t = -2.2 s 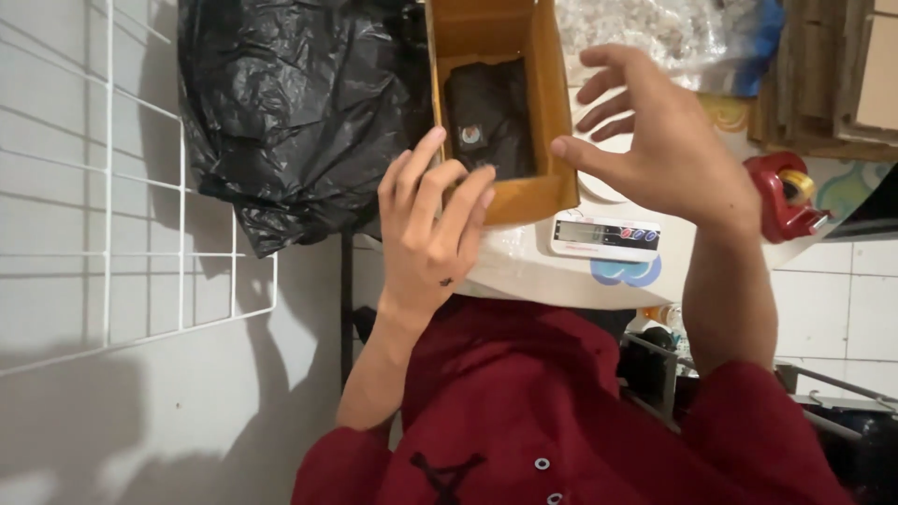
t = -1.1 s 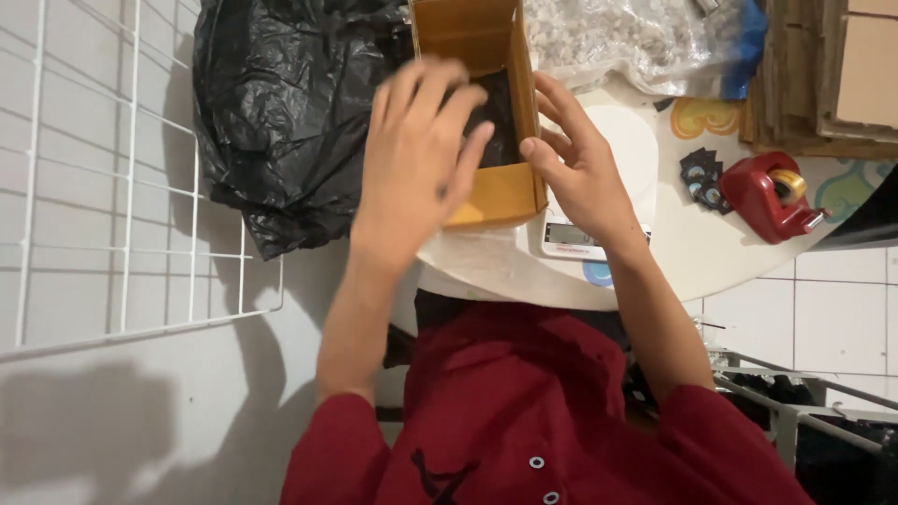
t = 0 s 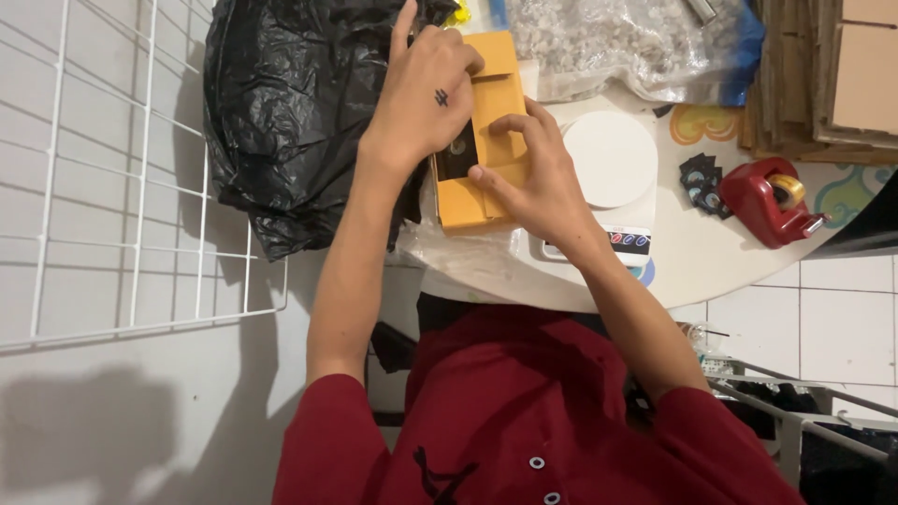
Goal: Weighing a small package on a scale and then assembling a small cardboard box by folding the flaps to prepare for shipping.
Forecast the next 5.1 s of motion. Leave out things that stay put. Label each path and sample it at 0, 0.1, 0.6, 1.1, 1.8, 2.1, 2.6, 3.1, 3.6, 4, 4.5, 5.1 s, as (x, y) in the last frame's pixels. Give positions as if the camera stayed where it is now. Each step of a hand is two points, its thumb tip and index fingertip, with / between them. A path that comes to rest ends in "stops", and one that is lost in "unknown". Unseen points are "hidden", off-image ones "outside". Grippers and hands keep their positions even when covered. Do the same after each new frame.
small yellow cardboard box: (480, 129) (481, 129) (480, 131) (482, 130) (500, 114) (491, 113) (528, 173) (473, 163) (484, 158) (482, 154) (482, 147) (489, 151)
left hand: (460, 66)/(477, 76) (466, 66)/(482, 68) (507, 63)/(492, 22) (489, 48)/(428, 24) (441, 23)/outside (405, 41)/(388, 7) (448, 198)/(401, 107) (480, 246)/(420, 242) (496, 256)/(458, 254) (501, 227)/(496, 176) (460, 112)/(452, 77) (447, 105)/(450, 72)
right hand: (474, 169)/(493, 135) (473, 170)/(490, 137) (488, 162)/(487, 142) (486, 200)/(511, 163) (506, 210)/(560, 130) (501, 231)/(566, 119) (614, 185)/(550, 90) (470, 152)/(535, 49) (530, 109)/(524, 124) (517, 127)/(494, 73) (505, 88)/(510, 43) (502, 67)/(484, 63)

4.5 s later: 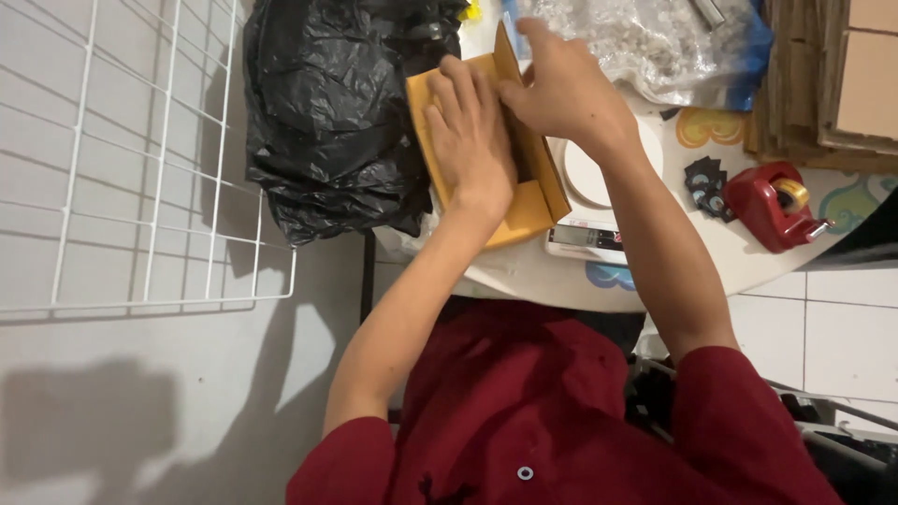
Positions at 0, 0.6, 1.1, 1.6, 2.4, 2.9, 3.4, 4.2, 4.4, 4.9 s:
left hand: (471, 108)/(464, 74) (458, 102)/(462, 70) (460, 112)/(472, 81) (444, 77)/(465, 89) (451, 99)/(461, 70) (456, 101)/(464, 67) (457, 118)/(474, 55) (449, 91)/(459, 50) (435, 85)/(444, 52) (444, 83)/(451, 59)
right hand: (515, 85)/(522, 42) (513, 65)/(496, 61) (520, 76)/(511, 76) (526, 72)/(539, 62) (502, 67)/(514, 75) (522, 85)/(512, 93) (526, 91)/(516, 98) (479, 106)/(505, 75) (483, 107)/(506, 78) (492, 104)/(511, 86)

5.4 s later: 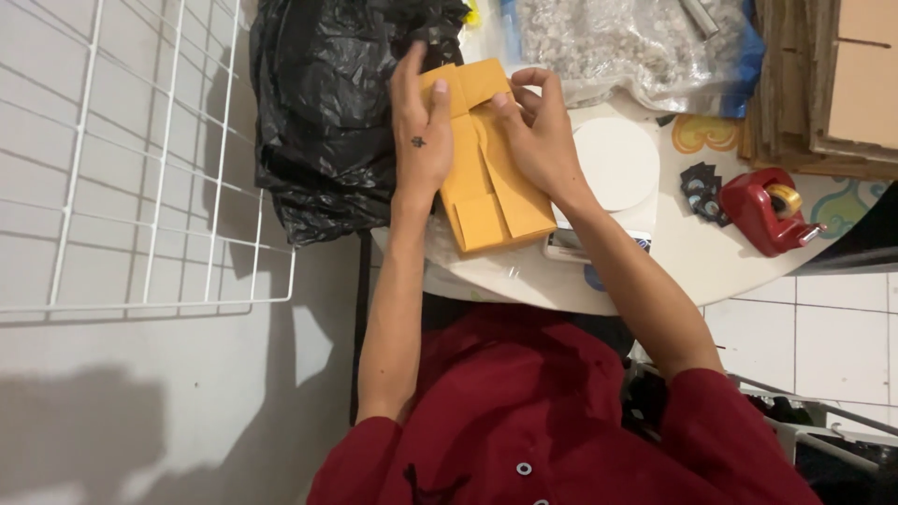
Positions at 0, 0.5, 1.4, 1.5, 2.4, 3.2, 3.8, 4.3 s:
small yellow cardboard box: (487, 157) (484, 149) (499, 152) (508, 137) (505, 108) (618, 197) hidden hidden
left hand: (435, 83)/(421, 47) (534, 232)/(467, 146) (560, 260)/(457, 157) (560, 266)/(446, 150) (510, 148)/(446, 80) outside outside outside
right hand: (498, 97)/(513, 89) (509, 70)/(512, 46) (520, 45)/(508, 34) (543, 34)/(532, 16) (662, 40)/(678, 3) outside outside outside

